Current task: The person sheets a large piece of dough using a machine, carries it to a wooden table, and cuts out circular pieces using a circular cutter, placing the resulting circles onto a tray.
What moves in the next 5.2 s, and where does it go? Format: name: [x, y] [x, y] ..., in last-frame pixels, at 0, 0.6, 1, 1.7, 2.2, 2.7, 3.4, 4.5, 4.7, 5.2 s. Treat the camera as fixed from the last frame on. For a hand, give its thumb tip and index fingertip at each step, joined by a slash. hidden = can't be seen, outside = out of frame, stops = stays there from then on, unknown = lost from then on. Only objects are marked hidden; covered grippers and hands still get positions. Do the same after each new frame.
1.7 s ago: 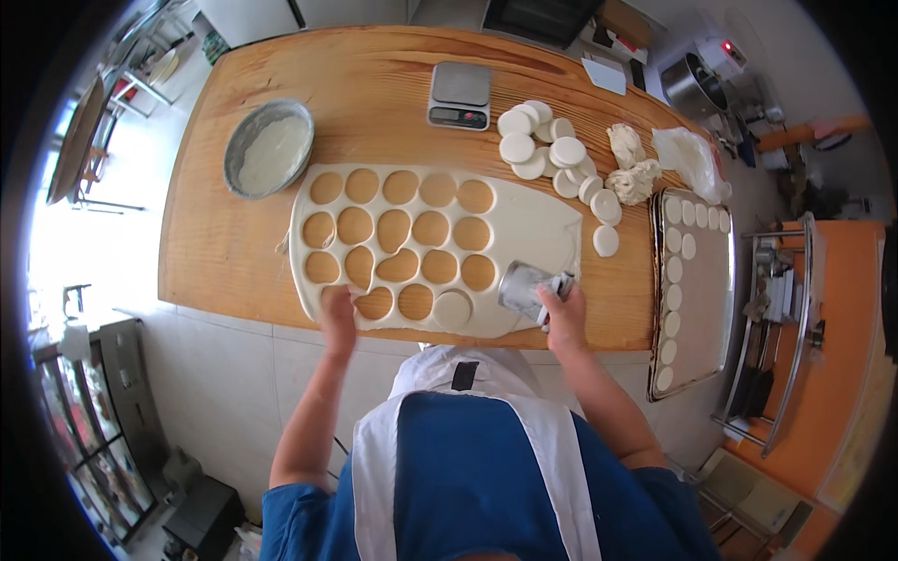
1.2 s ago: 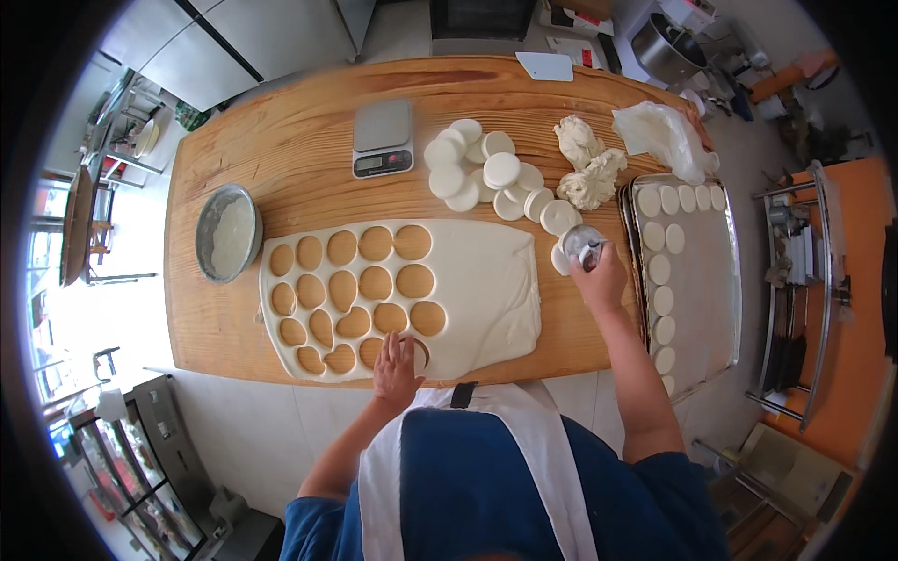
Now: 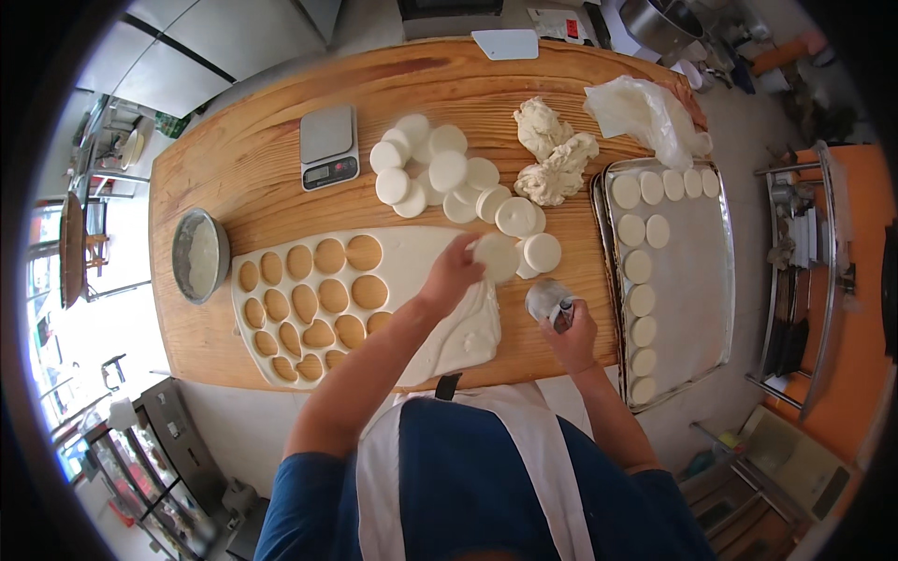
round metal dough cutter: [551, 303] [437, 252] [413, 247] [426, 277] [422, 288] [437, 323] [431, 321] [565, 303] [564, 304] [547, 323]
dough circle: [495, 257] [541, 251] stops
dough circle: hidden hidden hidden hidden hidden hidden hidden [426, 328] [500, 253] [498, 239]
left hand: [483, 267]/[483, 246] [281, 349]/[263, 347] [262, 353]/[266, 390] [264, 349]/[267, 385] [276, 354]/[272, 389] [272, 347]/[274, 377] [268, 349]/[273, 368] [430, 339]/[425, 318] [458, 273]/[457, 269] [429, 339]/[421, 313]
right hand: [542, 320]/[562, 308] [428, 270]/[450, 248] [404, 258]/[421, 233] [420, 288]/[439, 265] [417, 304]/[426, 279] [430, 332]/[451, 313] [432, 340]/[438, 320] [554, 315]/[577, 308] [552, 316]/[576, 311] [535, 336]/[558, 329]

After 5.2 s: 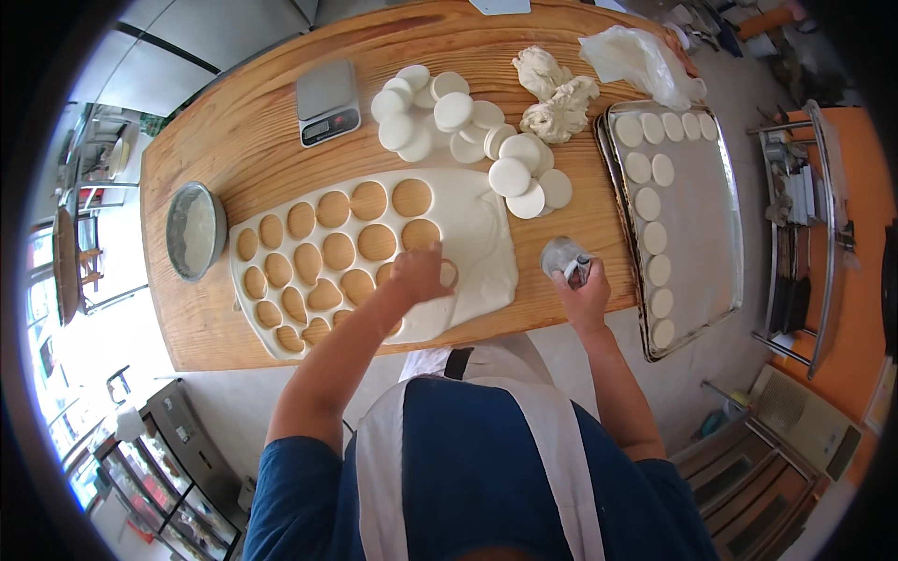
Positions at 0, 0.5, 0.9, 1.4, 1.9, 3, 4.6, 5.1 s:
round metal dough cutter: [565, 261] [555, 276] [438, 314] [425, 312] [420, 316] [529, 276] [581, 264] [599, 244]
dough circle: [441, 273] [467, 190] [508, 177] stops
dough circle: hidden hidden hidden hidden hidden [322, 96] [401, 130] [394, 132]
left hand: [444, 290]/[433, 265] [444, 196]/[446, 175] [357, 293]/[363, 290] [354, 319]/[356, 310] [362, 304]/[382, 304] [312, 111]/[309, 106] [410, 140]/[408, 140] [280, 325]/[271, 353]
right hand: [555, 274]/[577, 267] [544, 290]/[565, 280] [436, 340]/[446, 312] [421, 329]/[428, 307] [419, 344]/[436, 323] [524, 294]/[542, 279] [562, 272]/[584, 253] [588, 248]/[603, 232]

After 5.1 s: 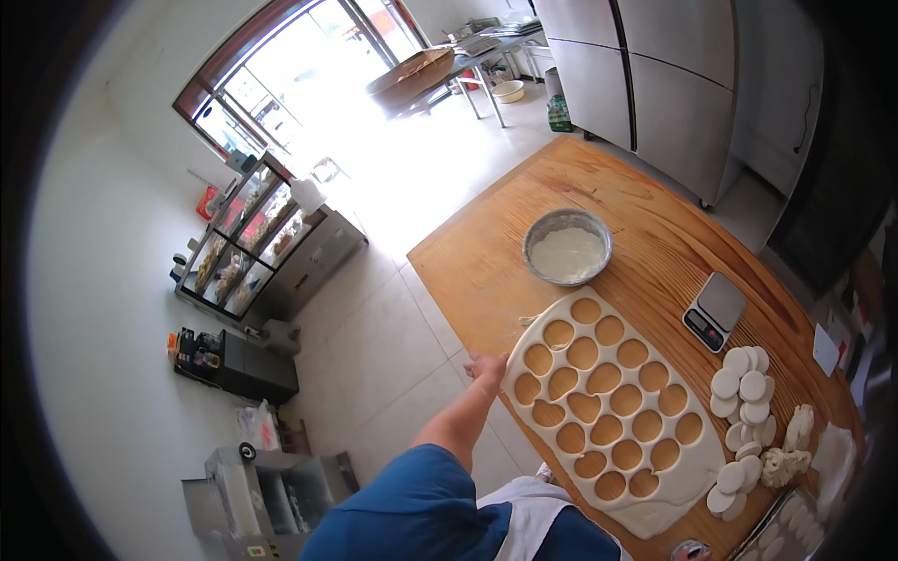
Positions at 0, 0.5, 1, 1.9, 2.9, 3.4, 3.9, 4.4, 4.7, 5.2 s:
round metal dough cutter: [690, 553] [706, 493] [707, 442] [697, 462] [715, 497] [738, 517] [675, 532] [635, 450] [641, 439] [642, 450]
dough sheet with holes: [612, 410] [612, 410] [612, 410] [612, 410] [612, 410] [609, 413] [595, 383] [548, 331] [556, 340] [564, 350]
left hand: [509, 356]/[475, 354] [505, 358]/[463, 350] [506, 360]/[463, 351] [516, 361]/[467, 351] [506, 365]/[468, 340] [640, 489]/[655, 482] [589, 397]/[593, 388] [466, 289]/[466, 289] [485, 320]/[485, 298] [534, 423]/[544, 413]
right hand: [684, 548]/[700, 548] [701, 493]/[713, 497] [698, 441]/[715, 446] [686, 467]/[707, 468] [702, 502]/[714, 508] [728, 514]/[738, 524] [660, 530]/[677, 534] [613, 451]/[623, 442] [624, 439]/[637, 436] [707, 478]/[716, 471]

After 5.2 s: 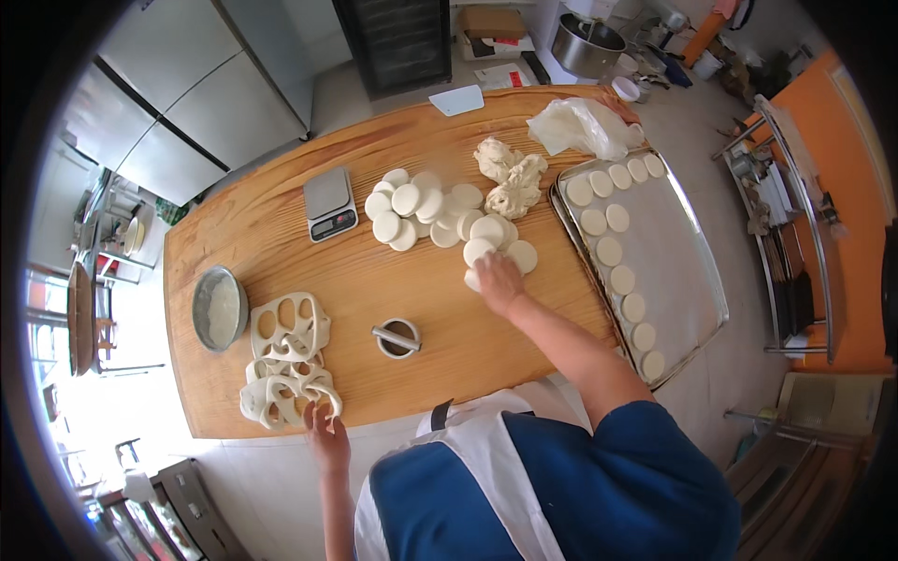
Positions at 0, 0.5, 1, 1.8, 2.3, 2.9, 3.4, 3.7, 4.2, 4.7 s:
dough circle: [521, 257] [521, 257] [521, 257] [521, 257] [521, 257] [521, 257] [521, 257] [521, 257] [521, 257] [493, 283]
dough circle: [480, 254] [474, 261] [502, 341] [625, 212] [634, 206] stops
dough circle: hidden hidden [504, 345] [621, 263] [635, 228] [648, 199] stops
dough circle: hidden hidden hidden [607, 255] [626, 227] [632, 239] [671, 204] [659, 195] [669, 189] [669, 189]
left hand: [334, 419]/[328, 407] [446, 396]/[445, 384] [463, 327]/[498, 317] [585, 272]/[590, 266] [600, 231]/[605, 230] [612, 247]/[607, 238] [603, 257]/[600, 254] [580, 285]/[580, 284] [526, 336]/[528, 335] [473, 357]/[480, 356]
right hand: [484, 275]/[482, 263] [467, 277]/[460, 266] [496, 340]/[492, 314] [624, 224]/[626, 206] [617, 240]/[617, 235] [636, 209]/[645, 198] [667, 208]/[669, 203] [655, 205]/[662, 191] [522, 268]/[521, 241] [495, 299]/[494, 285]

